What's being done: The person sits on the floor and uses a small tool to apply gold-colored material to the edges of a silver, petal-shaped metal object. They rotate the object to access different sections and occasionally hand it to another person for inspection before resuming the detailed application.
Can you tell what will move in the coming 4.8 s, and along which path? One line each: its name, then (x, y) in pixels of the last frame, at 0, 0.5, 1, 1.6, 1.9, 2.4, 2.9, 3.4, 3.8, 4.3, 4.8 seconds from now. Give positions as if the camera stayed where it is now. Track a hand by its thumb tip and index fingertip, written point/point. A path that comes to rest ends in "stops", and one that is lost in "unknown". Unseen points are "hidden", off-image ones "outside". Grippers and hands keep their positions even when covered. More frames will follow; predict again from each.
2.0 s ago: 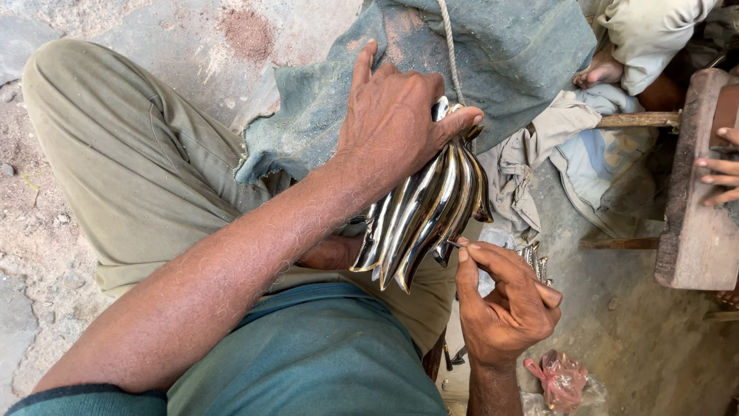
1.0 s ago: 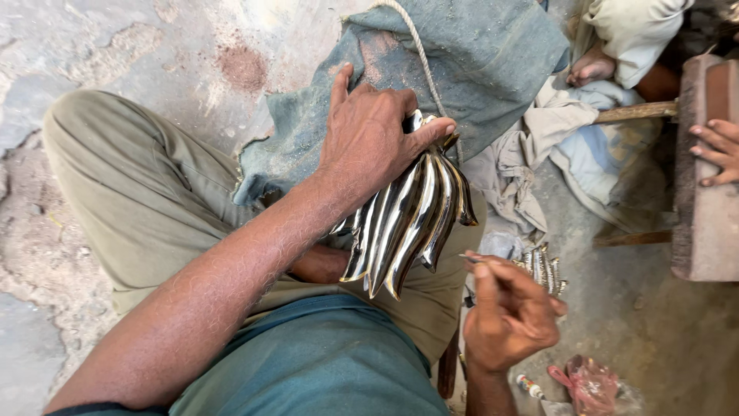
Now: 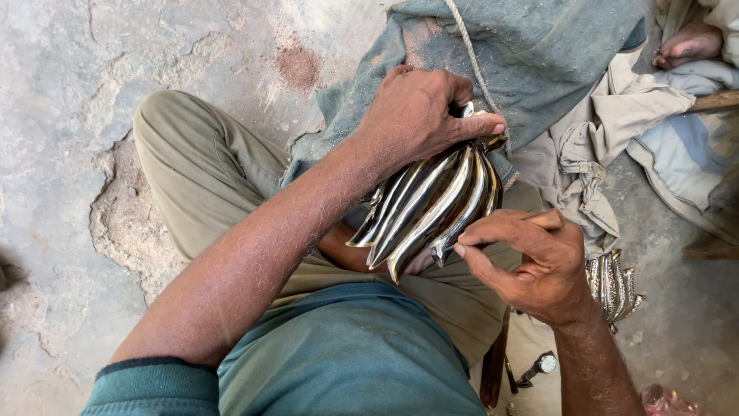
smooth silver lotus-shaped metal ornament: (434, 194) (434, 195) (430, 202) (457, 214) (491, 204) (448, 202) (431, 190) (411, 193) (421, 195) (416, 198) (411, 195)
small thin wooden-handled tool: (508, 229) (505, 228) (551, 263) (500, 276) (539, 300) (543, 287) (544, 276) (567, 232) (576, 208) (553, 204) (545, 205)
left hand: (502, 128)/(446, 121) (502, 130)/(444, 125) (497, 134)/(439, 126) (506, 131)/(456, 136) (494, 115)/(471, 130) (408, 151)/(378, 170) (374, 201)/(337, 173) (400, 256)/(390, 256) (431, 272)/(420, 249) (425, 279)/(418, 260) (420, 278)/(413, 261)
right hand: (464, 251)/(470, 239) (462, 251)/(467, 236) (531, 264)/(540, 259) (485, 269)/(490, 264) (519, 283)/(528, 278) (534, 284)/(543, 277) (522, 270)/(535, 261) (544, 226)/(561, 212) (543, 205)/(569, 185) (519, 196)/(537, 184) (516, 195)/(529, 185)

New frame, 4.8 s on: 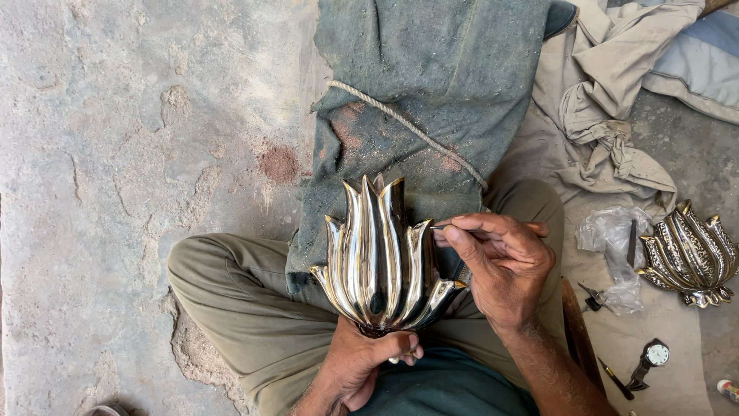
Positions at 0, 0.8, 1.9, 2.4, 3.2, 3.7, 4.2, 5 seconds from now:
smooth silver lotus-shaped metal ornament: (378, 261) (376, 258) (375, 259) (373, 254) (382, 261) (386, 249) stops
small thin wooden-handled tool: (487, 229) (488, 243) (480, 232) (485, 248) (503, 264) (483, 259) stops
left hand: (411, 339)/(408, 319) (410, 337)/(406, 320) (407, 336)/(404, 318) (407, 332)/(402, 312) (454, 322)/(458, 316) (452, 323)/(451, 313) stops
right hand: (454, 231)/(459, 218) (453, 252)/(455, 244) (445, 233)/(449, 223) (447, 258)/(452, 251) (460, 266)/(468, 254) (445, 258)/(454, 242) (442, 252)/(449, 239) (451, 261)/(457, 245)

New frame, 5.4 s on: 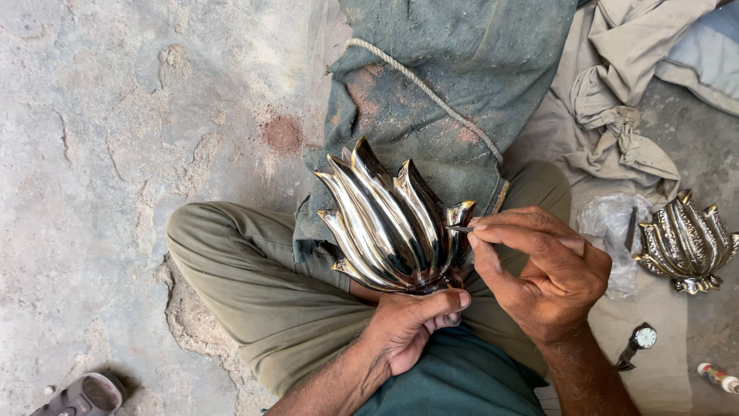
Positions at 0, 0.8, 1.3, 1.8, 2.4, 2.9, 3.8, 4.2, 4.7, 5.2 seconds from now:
small thin wooden-handled tool: (513, 237) (518, 250) (517, 267) (517, 273) (514, 279) (513, 276) (507, 209) (506, 205) (506, 204) (501, 213)
left hand: (463, 300)/(453, 296) (463, 293)/(456, 286) (462, 290)/(454, 286) (461, 287)/(457, 284) (461, 286)/(457, 286) (461, 288)/(454, 285) (463, 287)/(456, 287) (462, 286)/(455, 287) (462, 284)/(455, 281) (462, 283)/(454, 280)
right hand: (474, 241)/(488, 226) (480, 250)/(495, 240) (477, 263)/(491, 256) (477, 268)/(490, 261) (475, 274)/(488, 267) (479, 266)/(489, 263) (466, 210)/(477, 195) (465, 205)/(476, 192) (466, 207)/(476, 193) (465, 214)/(476, 200)

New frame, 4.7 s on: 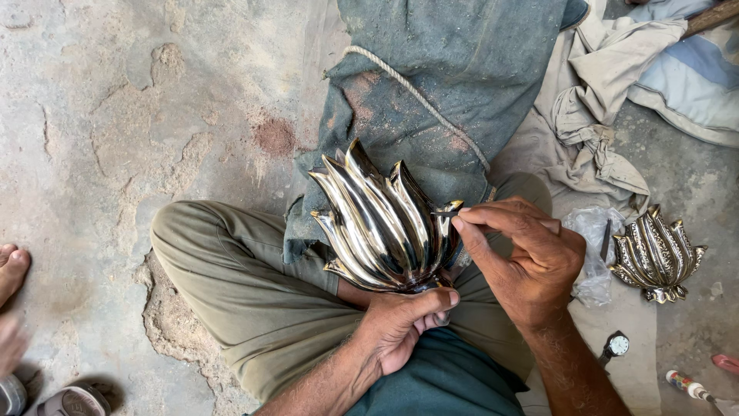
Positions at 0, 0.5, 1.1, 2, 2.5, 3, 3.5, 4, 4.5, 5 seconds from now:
smooth silver lotus-shaped metal ornament: (382, 225) (381, 225) (382, 222) (384, 221) (386, 220) (388, 219) (392, 220) (370, 246) (364, 221) (375, 198)
small thin wooden-handled tool: (499, 220) (494, 228) (493, 232) (492, 256) (494, 269) (493, 274) (496, 280) (505, 232) (502, 239) (479, 247)
left hand: (452, 297)/(445, 294) (452, 296)/(444, 293) (450, 294)/(443, 291) (451, 293)/(444, 293) (453, 291)/(448, 294) (453, 289)/(450, 293) (452, 294)/(452, 295) (340, 288)/(343, 267) (297, 209)/(304, 210) (303, 154)/(309, 162)
right hand: (460, 222)/(470, 208) (459, 228)/(470, 214) (460, 235)/(471, 221) (455, 255)/(468, 249) (458, 263)/(468, 260) (458, 265)/(466, 264) (464, 274)/(474, 269) (477, 239)/(486, 221) (465, 251)/(476, 228) (446, 254)/(451, 240)

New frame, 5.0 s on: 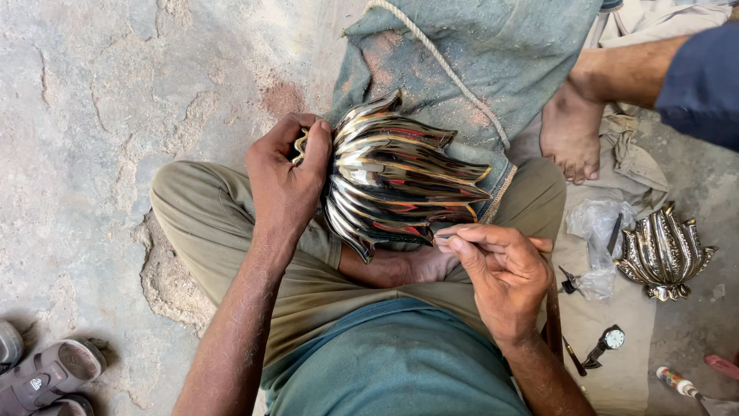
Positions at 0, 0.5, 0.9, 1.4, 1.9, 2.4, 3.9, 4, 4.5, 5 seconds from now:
small thin wooden-handled tool: (493, 240) (491, 243) (482, 241) (482, 241) (479, 243) (482, 245) (469, 243) (469, 243) stops
right hand: (458, 244)/(465, 231) (450, 240)/(456, 231) (438, 240)/(442, 231) (438, 239)/(442, 230) (435, 245)/(441, 235) (438, 243)/(443, 233) (427, 241)/(432, 230) (427, 241)/(431, 228) (428, 240)/(431, 230) (430, 242)/(436, 234)

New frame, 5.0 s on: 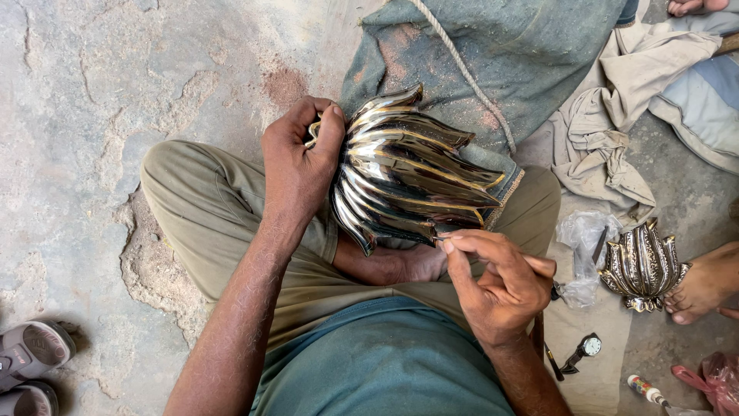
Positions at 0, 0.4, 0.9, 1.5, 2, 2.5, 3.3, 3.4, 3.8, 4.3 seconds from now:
small thin wooden-handled tool: (494, 252) (518, 245) (517, 238) (513, 244) (515, 248) (511, 247) (546, 238) (546, 233) (524, 238) (523, 234)
left hand: (333, 109)/(338, 118) (313, 146)/(317, 154) (308, 150)/(313, 162) (307, 149)/(314, 160) (306, 152)/(311, 163) (304, 151)/(311, 163) (337, 105)/(336, 111) (348, 93)/(346, 98) (355, 83)/(354, 82) (354, 83)/(355, 84)
right hand: (447, 245)/(457, 238) (473, 235)/(484, 233) (471, 222)/(481, 216) (469, 225)/(479, 223) (465, 235)/(477, 233) (464, 231)/(476, 228) (501, 227)/(513, 220) (499, 225)/(511, 220) (480, 230)/(488, 219) (480, 226)/(489, 213)

